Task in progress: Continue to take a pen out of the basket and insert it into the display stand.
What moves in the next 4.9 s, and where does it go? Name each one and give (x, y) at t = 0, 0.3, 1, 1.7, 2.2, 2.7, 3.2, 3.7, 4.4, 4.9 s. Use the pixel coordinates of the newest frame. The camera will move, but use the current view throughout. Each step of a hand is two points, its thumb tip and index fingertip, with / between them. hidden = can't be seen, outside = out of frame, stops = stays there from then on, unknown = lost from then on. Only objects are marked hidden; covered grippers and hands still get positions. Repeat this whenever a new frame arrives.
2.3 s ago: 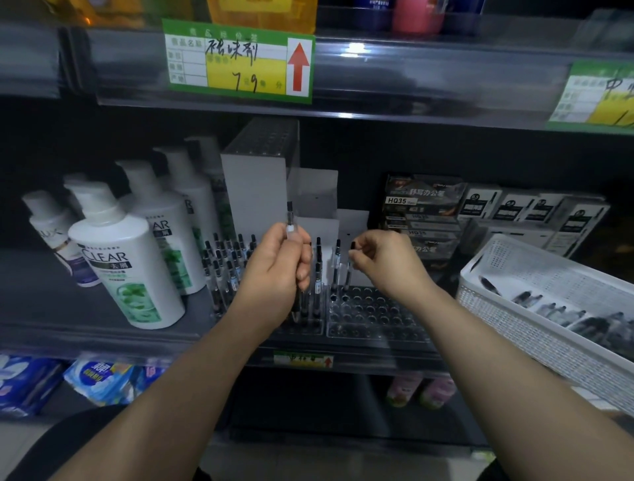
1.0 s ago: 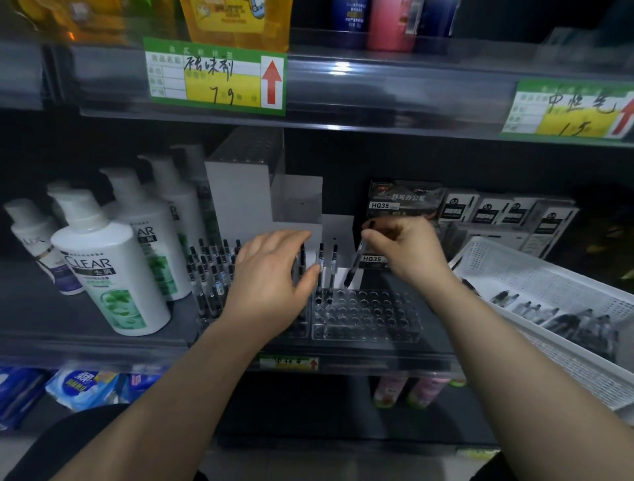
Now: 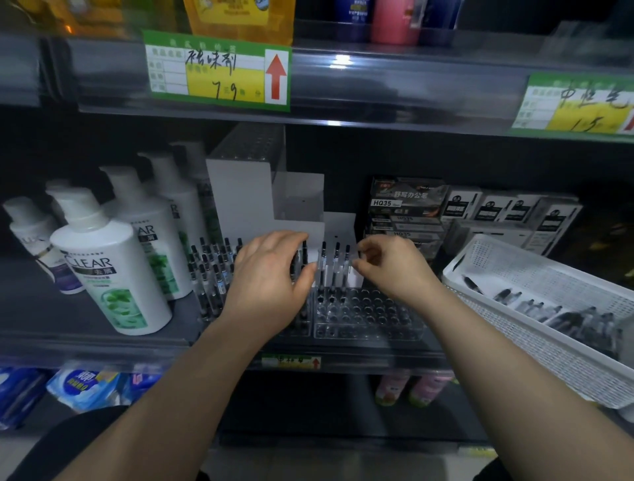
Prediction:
bunch of black gel pens: (525, 305) (525, 305) (525, 305) (526, 314) (521, 318) (521, 295) (524, 270) (411, 317) (392, 328) (375, 322)
left hand: (313, 259)/(305, 225) (335, 258)/(327, 225) (522, 267)/(513, 236) (552, 320)/(528, 293) (546, 328)/(518, 309) (543, 302)/(530, 301) (554, 259)/(557, 264) (444, 306)/(453, 305) (429, 315)/(440, 316) (405, 304)/(409, 308)
right hand: (353, 259)/(357, 247) (392, 268)/(397, 239) (621, 288)/(623, 267) outside outside outside (606, 247)/(585, 243) (441, 267)/(450, 275) (407, 277)/(403, 279) (475, 226)/(470, 228)

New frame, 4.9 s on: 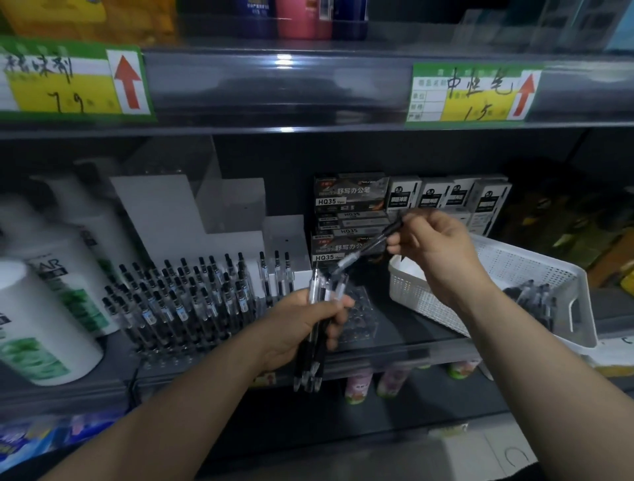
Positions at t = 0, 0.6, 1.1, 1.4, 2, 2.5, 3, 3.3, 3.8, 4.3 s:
bunch of black gel pens: (318, 329) (325, 305) (341, 326) (343, 334) (350, 334) (343, 336) (338, 300) (339, 296) (357, 319) (354, 326)
left hand: (346, 306)/(352, 309) (347, 272)/(354, 275) (366, 303)/(372, 306) (376, 314)/(381, 321) (378, 317)/(386, 323) (372, 321)/(378, 327) (356, 277)/(368, 282) (357, 272)/(368, 271) (384, 307)/(388, 306) (386, 316)/(385, 317)
right hand: (404, 219)/(400, 221) (363, 330)/(367, 324) (350, 287)/(345, 276) (354, 298)/(355, 292) (362, 293)/(363, 282) (419, 222)/(421, 218) (388, 303)/(390, 298) (368, 329)/(374, 322) (372, 251)/(353, 242) (361, 247)/(335, 251)

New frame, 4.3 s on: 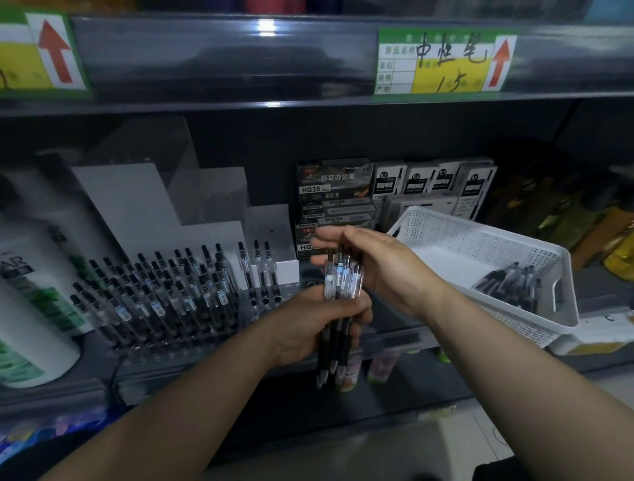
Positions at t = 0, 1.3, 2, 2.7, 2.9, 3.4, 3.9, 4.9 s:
bunch of black gel pens: (338, 315) (314, 301) (236, 250) (229, 254) (233, 254) (265, 293) (251, 300) (248, 313)
black gel pen with clear barrel: hidden (333, 284) (303, 250) (291, 266) (292, 267) (288, 266) (283, 264) hidden
black gel pen with clear barrel: hidden hidden hidden hidden hidden (280, 273) (316, 256) (296, 261)
left hand: (370, 305)/(369, 306) (337, 292)/(337, 288) (245, 237)/(254, 226) (240, 243)/(248, 234) (245, 245)/(255, 236) (281, 279)/(293, 268) (262, 296)/(274, 291) (260, 298)/(272, 296)
right hand: (343, 235)/(318, 240) (333, 272)/(340, 268) (310, 228)/(305, 231) (288, 257)/(291, 259) (287, 263)/(291, 260) (299, 243)/(294, 239) (324, 225)/(323, 232) (299, 251)/(300, 253)

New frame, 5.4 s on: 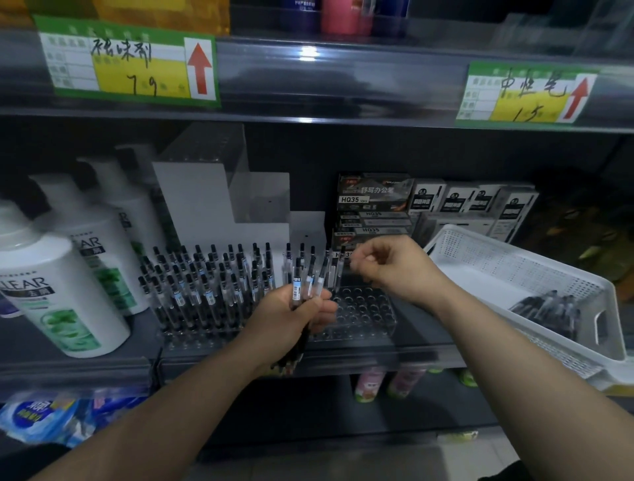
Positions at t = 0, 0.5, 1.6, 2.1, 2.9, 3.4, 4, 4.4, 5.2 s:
bunch of black gel pens: (300, 312) (308, 305) (298, 310) (307, 308) (310, 297) (318, 304) (329, 307) (340, 306) hidden
black gel pen with clear barrel: (318, 293) (368, 273) (351, 268) (351, 267) (351, 267) (351, 267) (351, 267) hidden hidden
black gel pen with clear barrel: hidden hidden hidden (324, 299) (381, 258) (364, 268) stops
black gel pen with clear barrel: hidden hidden hidden hidden hidden hidden (334, 302) (357, 299) (379, 265)
black gel pen with clear barrel: hidden hidden hidden hidden hidden hidden (323, 307) (336, 305) (326, 299)
left hand: (319, 300)/(327, 297) (325, 295)/(335, 296) (318, 291)/(326, 296) (326, 291)/(335, 291) (330, 279)/(338, 287) (331, 277)/(345, 287) (346, 287)/(358, 280) (360, 287)/(372, 289) (334, 273)/(343, 290)
right hand: (350, 265)/(351, 264) (386, 243)/(383, 252) (356, 254)/(358, 261) (366, 254)/(361, 255) (394, 234)/(392, 241) (366, 247)/(368, 258) (381, 247)/(378, 249) (370, 262)/(374, 268) (383, 244)/(388, 256)

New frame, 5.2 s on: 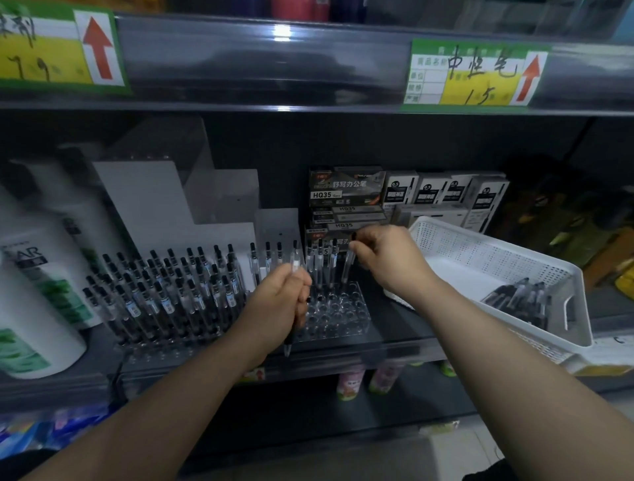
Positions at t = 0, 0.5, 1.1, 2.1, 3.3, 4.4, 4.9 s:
black gel pen with clear barrel: (292, 300) (298, 308) (332, 294) (355, 266) hidden hidden hidden
bunch of black gel pens: (519, 300) (519, 300) (519, 300) (519, 300) hidden (516, 312) (509, 286)
left hand: (300, 273)/(310, 290) (309, 283)/(313, 283) (341, 284)/(343, 276) (323, 297)/(321, 260) (400, 275)/(396, 241) (552, 315)/(522, 303) (545, 293)/(534, 287)
right hand: (352, 240)/(357, 253) (346, 247)/(348, 252) (340, 259)/(346, 267) (355, 249)/(364, 259) (498, 291)/(499, 252) (580, 313)/(580, 332) (581, 307)/(586, 328)

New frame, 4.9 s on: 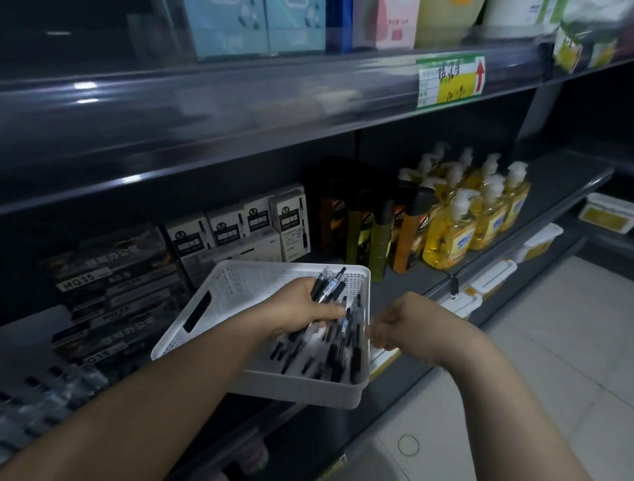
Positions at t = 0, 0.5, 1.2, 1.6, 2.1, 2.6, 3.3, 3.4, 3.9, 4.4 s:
bunch of black gel pens: (311, 317) (232, 311) outside outside outside outside outside outside outside outside
left hand: (345, 311)/(336, 308) (274, 272)/(269, 279) outside/(65, 470) outside outside outside outside outside outside outside
right hand: (362, 327)/(376, 343) (311, 249)/(306, 246) (29, 468)/(28, 447) outside outside/(9, 457) (25, 433)/(24, 441) (64, 432)/(49, 431) outside outside outside

